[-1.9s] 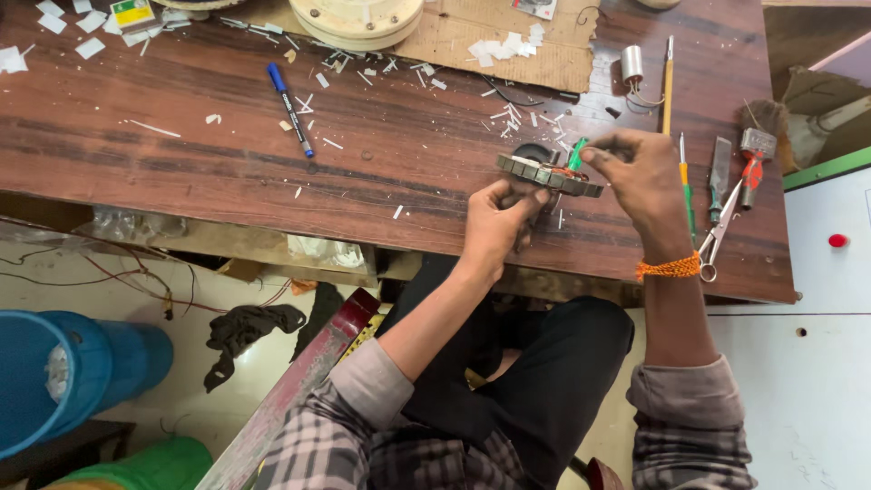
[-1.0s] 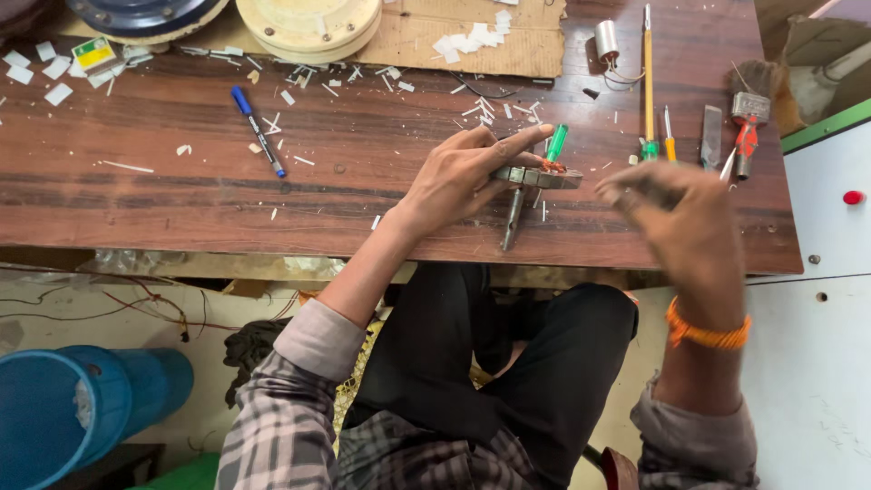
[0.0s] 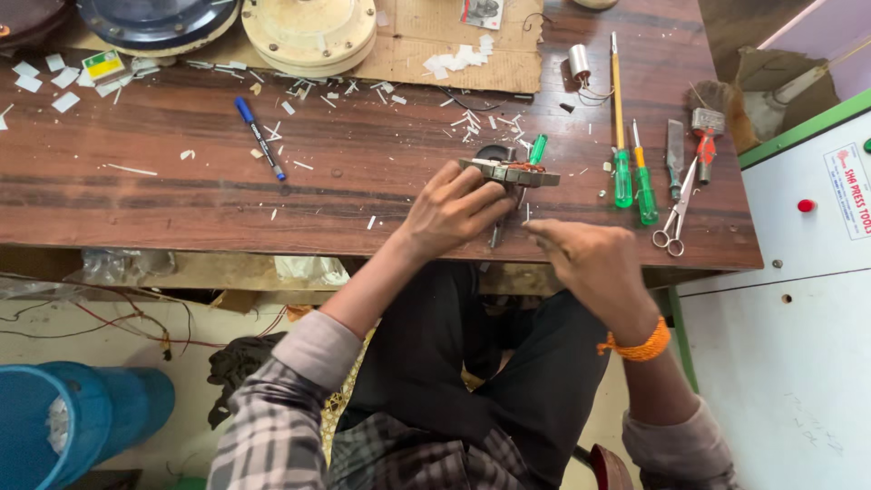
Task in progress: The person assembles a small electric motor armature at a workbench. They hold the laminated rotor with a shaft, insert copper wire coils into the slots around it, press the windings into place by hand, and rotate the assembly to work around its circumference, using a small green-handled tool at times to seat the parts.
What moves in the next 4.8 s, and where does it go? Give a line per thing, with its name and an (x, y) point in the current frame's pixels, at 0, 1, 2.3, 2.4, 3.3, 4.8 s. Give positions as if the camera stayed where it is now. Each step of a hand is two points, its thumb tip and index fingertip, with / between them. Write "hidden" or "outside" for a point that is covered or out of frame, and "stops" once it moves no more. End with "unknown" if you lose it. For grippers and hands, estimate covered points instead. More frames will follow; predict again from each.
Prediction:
left hand: (493, 212)/(507, 199) (508, 185)/(503, 196) (500, 189)/(537, 124) (498, 189)/(538, 128) (499, 210)/(499, 200) (507, 187)/(516, 113)
right hand: (536, 239)/(531, 225) (531, 147)/(540, 146) (532, 201)/(537, 194) (525, 208)/(527, 202) (539, 231)/(532, 221) (538, 190)/(540, 186)

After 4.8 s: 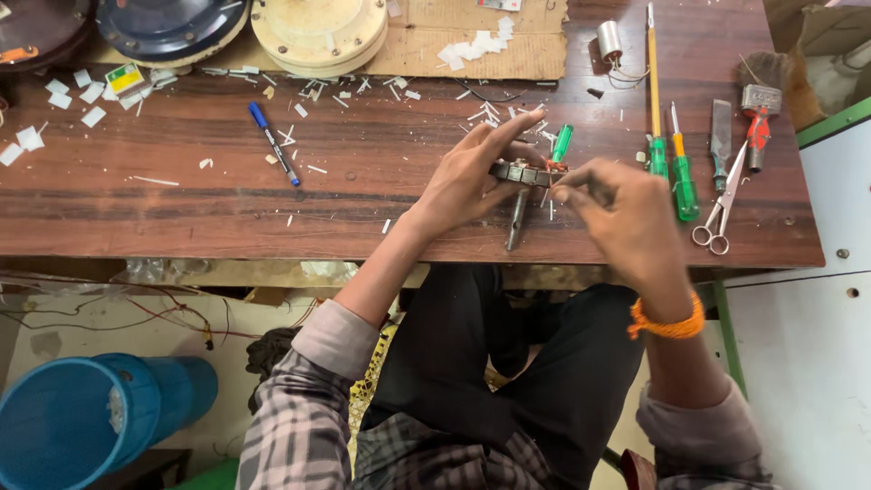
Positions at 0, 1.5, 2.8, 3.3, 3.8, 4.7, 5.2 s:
left hand: (526, 189)/(532, 112) (518, 196)/(518, 198) (523, 194)/(539, 137) (514, 214)/(535, 204) (523, 215)/(518, 208) (523, 191)/(517, 192) (534, 192)/(539, 110)
right hand: (559, 193)/(562, 188) (526, 151)/(534, 150) (525, 207)/(534, 205) (535, 262)/(530, 243) (534, 191)/(549, 183) (565, 125)/(578, 119) (585, 176)/(588, 171)

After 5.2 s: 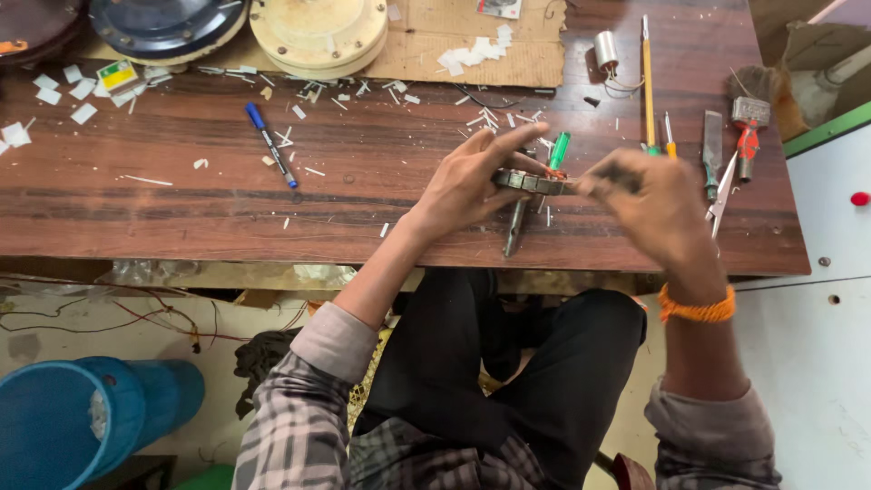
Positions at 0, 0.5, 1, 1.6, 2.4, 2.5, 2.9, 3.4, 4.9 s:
left hand: (533, 200)/(541, 120) (523, 197)/(538, 129) (511, 219)/(528, 206) (519, 204)/(516, 207) (533, 199)/(554, 133) (529, 197)/(539, 121) (525, 192)/(548, 101) (501, 211)/(547, 198) (529, 212)/(542, 157)
right hand: (583, 185)/(586, 180) (522, 221)/(531, 219) (553, 253)/(551, 230) (527, 159)/(539, 151) (582, 165)/(590, 165) (570, 183)/(575, 180) (556, 201)/(560, 196) (528, 224)/(531, 214) (583, 156)/(592, 154)

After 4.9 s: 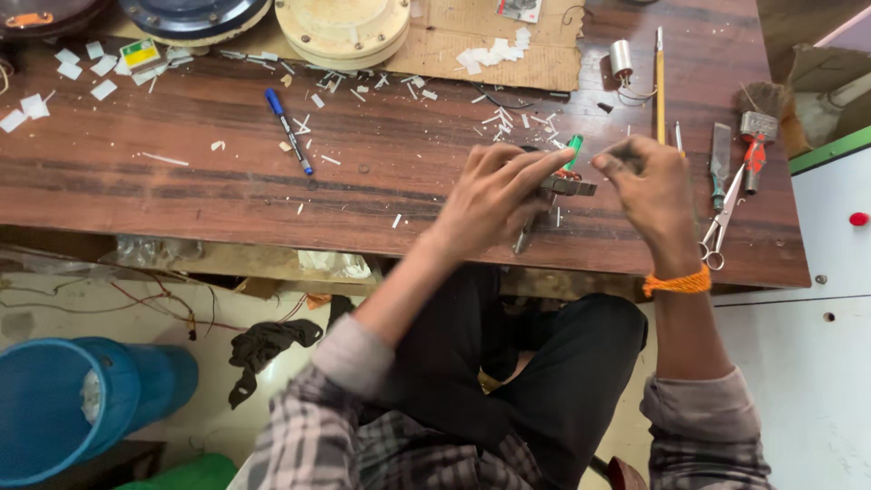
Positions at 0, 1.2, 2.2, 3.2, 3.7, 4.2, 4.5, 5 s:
left hand: (543, 209)/(562, 154) (526, 219)/(540, 205) (540, 191)/(530, 206) (534, 201)/(563, 152) (525, 217)/(542, 203) (532, 207)/(527, 201) (535, 199)/(532, 200) (543, 202)/(556, 145)
right hand: (597, 158)/(605, 158) (564, 252)/(568, 238) (569, 153)/(578, 152) (542, 216)/(548, 209) (578, 254)/(575, 238) (543, 159)/(553, 153) (560, 147)/(570, 143) (596, 150)/(608, 150)

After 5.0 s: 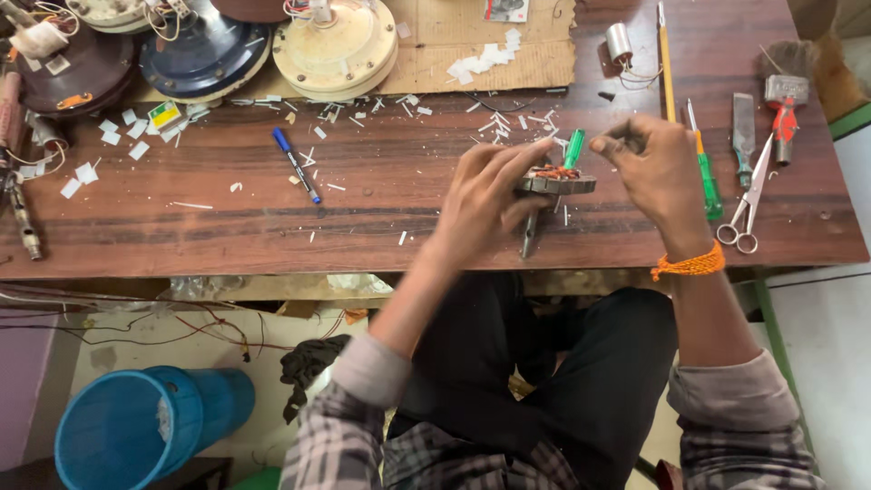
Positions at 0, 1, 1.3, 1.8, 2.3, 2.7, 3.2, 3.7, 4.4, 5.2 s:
left hand: (540, 204)/(541, 146) (509, 214)/(540, 197) (513, 225)/(540, 194) (527, 229)/(536, 192) (525, 226)/(534, 187) (527, 222)/(538, 189) (525, 223)/(538, 187) (524, 230)/(559, 198) (535, 226)/(561, 211) (542, 197)/(560, 164)
right hand: (595, 142)/(609, 140) (541, 223)/(543, 213) (541, 223)/(544, 216) (543, 226)/(545, 219) (543, 226)/(547, 217) (547, 227)/(549, 218) (544, 228)/(547, 219) (549, 230)/(551, 219) (548, 226)/(549, 219) (609, 137)/(606, 124)

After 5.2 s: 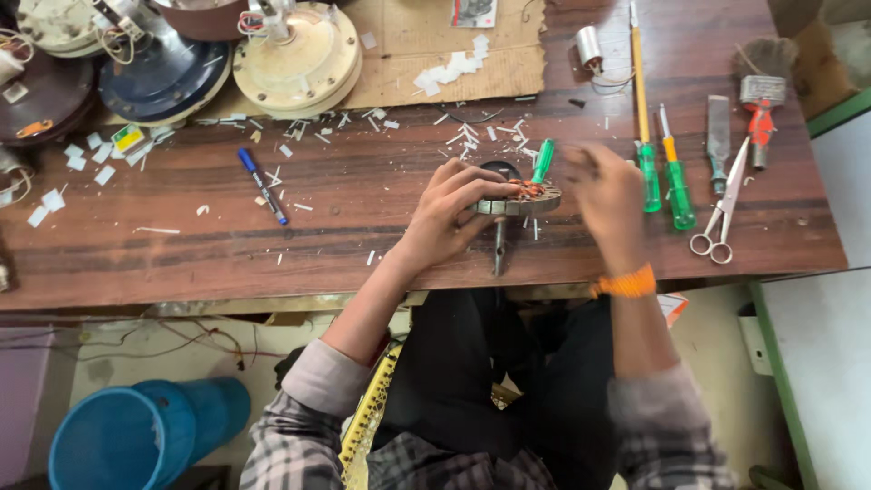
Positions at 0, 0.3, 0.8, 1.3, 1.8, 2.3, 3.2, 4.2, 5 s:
small green-handled screwdriver: (542, 163) (549, 168) (596, 263) (536, 245) (553, 259) (614, 190) (534, 158) stops
left hand: (501, 219)/(515, 187) (498, 229)/(494, 165) (498, 221)/(499, 189) (497, 222)/(502, 185) (496, 221)/(501, 187) (494, 226)/(495, 189) (482, 223)/(496, 190) (485, 235)/(492, 198) (495, 239)/(487, 231)
right hand: (571, 152)/(569, 138) (535, 171)/(553, 121) (574, 240)/(634, 240) (515, 238)/(558, 231) (535, 245)/(564, 249) (596, 192)/(607, 175) (494, 222)/(508, 219) (506, 243)/(505, 221) (520, 246)/(529, 236)

